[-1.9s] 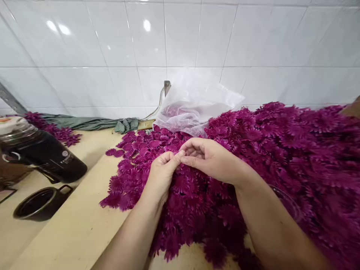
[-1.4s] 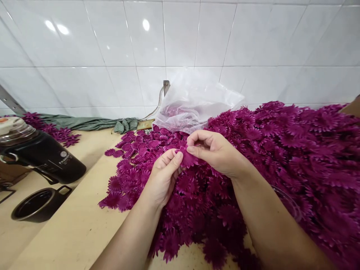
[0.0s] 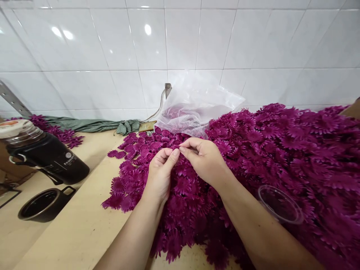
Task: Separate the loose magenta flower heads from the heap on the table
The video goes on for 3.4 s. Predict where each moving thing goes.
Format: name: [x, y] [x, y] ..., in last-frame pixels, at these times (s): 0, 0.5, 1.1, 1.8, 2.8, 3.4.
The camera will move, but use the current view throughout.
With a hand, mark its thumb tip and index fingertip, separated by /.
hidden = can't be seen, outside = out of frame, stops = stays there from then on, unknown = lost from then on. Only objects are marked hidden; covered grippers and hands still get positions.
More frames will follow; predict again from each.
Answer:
small stack of magenta flower heads: [179, 151] [178, 153] [180, 149] [177, 151] [177, 154] [167, 152]
left hand: [183, 151]/[175, 158] [177, 147]/[170, 156] [181, 149]/[179, 149] [184, 151]/[174, 160] [188, 153]/[176, 166] [179, 148]/[175, 157]
right hand: [181, 150]/[178, 154] [199, 133]/[201, 137] [178, 154]/[183, 143] [178, 154]/[179, 146] [178, 158]/[177, 157] [211, 135]/[211, 136]

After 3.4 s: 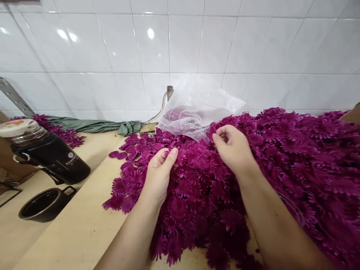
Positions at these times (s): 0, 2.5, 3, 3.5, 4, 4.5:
thick stack of magenta flower heads: hidden hidden hidden [139, 147] [170, 140] [171, 147]
right hand: [213, 137]/[213, 139] [140, 156]/[138, 156] [139, 166]/[134, 163] [137, 143]/[141, 144] [164, 142]/[167, 140] [172, 144]/[177, 151]

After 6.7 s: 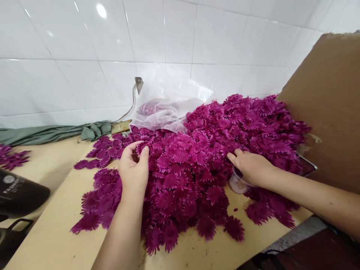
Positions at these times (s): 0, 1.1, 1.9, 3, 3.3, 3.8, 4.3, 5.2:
clear plastic cup: [240, 181] [240, 178] [236, 177] [240, 178] [247, 174] stops
thick stack of magenta flower heads: [139, 150] [147, 148] [146, 149] [151, 149] [158, 151] [159, 152] [154, 146] [149, 149]
left hand: [148, 145]/[142, 142] [156, 146]/[150, 142] [154, 146]/[148, 142] [160, 146]/[156, 141] [161, 146]/[160, 144] [158, 147]/[155, 145] [155, 147]/[153, 141] [136, 144]/[131, 149]
right hand: [245, 173]/[229, 160] [241, 173]/[231, 159] [249, 187]/[247, 194] [229, 173]/[227, 173] [161, 157]/[161, 154] [160, 157]/[158, 151] [157, 148]/[161, 148] [153, 150]/[150, 145]

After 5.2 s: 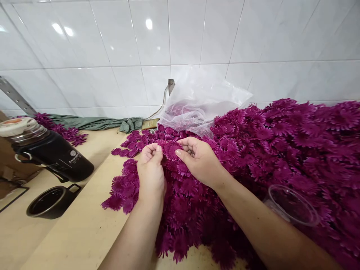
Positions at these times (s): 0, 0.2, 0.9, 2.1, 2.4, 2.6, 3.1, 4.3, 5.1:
thick stack of magenta flower heads: [172, 149] [189, 142] [185, 142] [181, 149] [182, 149] [182, 150] [171, 155] [179, 150] [181, 152]
left hand: [160, 142]/[155, 146] [129, 141]/[128, 145] [193, 148]/[181, 134] [164, 150]/[165, 143] [185, 153]/[187, 147] [188, 154]/[189, 148] [164, 150]/[163, 151] [187, 152]/[186, 144] [117, 133]/[113, 135]
right hand: [175, 151]/[173, 146] [185, 146]/[179, 140] [181, 138]/[194, 150] [181, 145]/[188, 155] [184, 140]/[194, 152] [182, 141]/[198, 153] [172, 160]/[180, 162] [176, 144]/[186, 155] [181, 152]/[180, 153]

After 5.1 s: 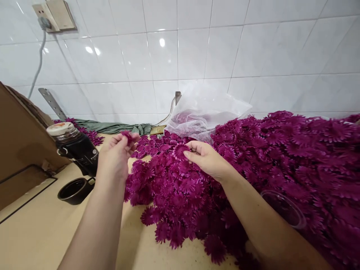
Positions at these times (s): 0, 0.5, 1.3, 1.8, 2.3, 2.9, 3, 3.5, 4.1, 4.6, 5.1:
thick stack of magenta flower heads: [182, 153] [180, 153] [174, 157] [176, 158] [176, 159] [174, 167] [176, 163] [175, 168] [177, 162] [173, 163] [178, 164]
left hand: [133, 136]/[130, 137] [176, 154]/[177, 148] [169, 151]/[168, 151] [183, 163]/[179, 155] [175, 159]/[171, 155] [144, 152]/[144, 147] [159, 155]/[161, 151] [145, 151]/[142, 154] [165, 158]/[166, 154] [169, 158]/[169, 157] [154, 154]/[154, 149]
right hand: [182, 153]/[181, 154] [178, 155]/[176, 153] [170, 161]/[172, 162] [174, 157]/[181, 168] [170, 164]/[179, 172] [171, 163]/[170, 169] [173, 155]/[185, 167] [167, 167]/[164, 170] [174, 159]/[175, 165] [171, 163]/[167, 163] [171, 158]/[183, 168]

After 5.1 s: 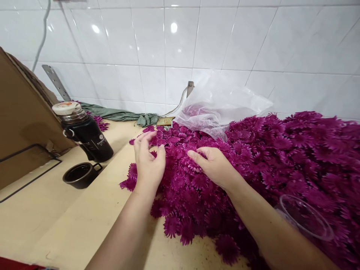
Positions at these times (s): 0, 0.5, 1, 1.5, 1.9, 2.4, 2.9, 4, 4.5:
left hand: [165, 146]/[165, 141] [190, 157]/[193, 154] [159, 147]/[157, 137] [189, 154]/[189, 152] [155, 147]/[153, 138] [200, 162]/[197, 149] [150, 140]/[146, 141] [160, 141]/[156, 145] [185, 153]/[185, 149]
right hand: [186, 152]/[198, 164] [189, 149]/[192, 161] [187, 154]/[194, 163] [186, 152]/[191, 165] [187, 164]/[180, 167] [190, 146]/[200, 162] [190, 158]/[185, 159] [184, 161]/[182, 164] [191, 146]/[207, 160]

